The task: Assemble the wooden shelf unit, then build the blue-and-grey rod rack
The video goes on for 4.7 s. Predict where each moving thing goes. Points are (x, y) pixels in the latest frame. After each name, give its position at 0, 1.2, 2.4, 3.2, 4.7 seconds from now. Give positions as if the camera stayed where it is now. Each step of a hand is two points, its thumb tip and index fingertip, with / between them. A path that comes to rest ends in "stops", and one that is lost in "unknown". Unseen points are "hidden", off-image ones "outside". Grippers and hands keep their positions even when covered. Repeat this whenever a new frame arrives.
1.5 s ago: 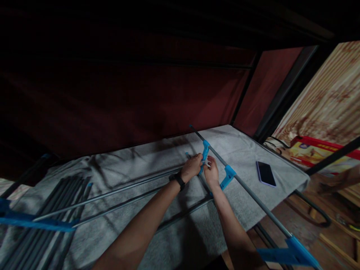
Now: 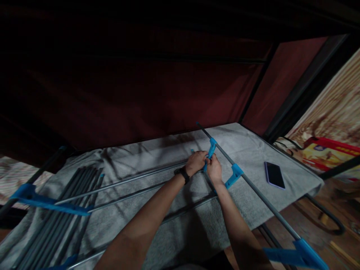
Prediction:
blue-and-grey rack frame: (169, 218) hidden (153, 229) stops
left hand: (205, 158)/(209, 159) (159, 178)/(157, 169) (118, 180)/(118, 188) (119, 178)/(116, 189) (51, 207)/(62, 206)

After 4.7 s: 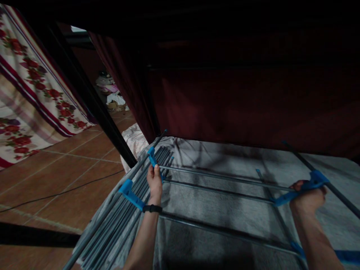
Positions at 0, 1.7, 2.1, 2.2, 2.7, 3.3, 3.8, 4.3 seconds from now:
blue-and-grey rack frame: (217, 229) (211, 226) (214, 230) (215, 230) (215, 232) (213, 228) (215, 224) (210, 220)
left hand: (157, 165)/(158, 167) (159, 169)/(159, 170) (155, 169)/(155, 165) (156, 167)/(157, 165) (157, 166)/(158, 167) (162, 182)/(163, 178) (163, 182)/(163, 178) (167, 178)/(164, 177)

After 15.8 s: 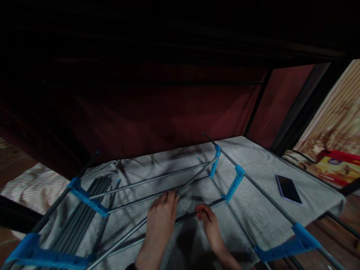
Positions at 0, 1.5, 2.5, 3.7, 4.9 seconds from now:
grey metal rod: (166, 202) (176, 217) (179, 214) (172, 191) (157, 177)
left hand: (174, 198)/(174, 194) (180, 217)/(181, 215) (182, 216)/(183, 212) (179, 194)/(181, 193) (168, 177)/(170, 173)
right hand: (201, 211)/(197, 211) (206, 200)/(205, 199) (210, 198)/(209, 197) (208, 183)/(207, 181) (193, 162)/(193, 162)

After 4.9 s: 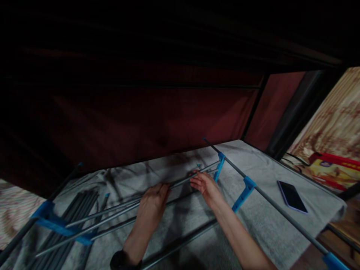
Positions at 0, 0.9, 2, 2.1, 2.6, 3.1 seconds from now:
blue-and-grey rack frame: (183, 241) (183, 241) (183, 241) (183, 241) (183, 241) (156, 269)
grey metal rod: (155, 194) (155, 189) (165, 180) stops
left hand: (168, 192)/(170, 187) (171, 183)/(174, 180) (171, 183)/(172, 183) (171, 183)/(172, 183) (164, 187)/(169, 179) (56, 240)/(46, 241)
right hand: (197, 173)/(196, 173) (201, 169)/(200, 169) (197, 182)/(196, 177) (197, 180)/(195, 176) (193, 176)/(195, 175) (191, 174)/(195, 175)

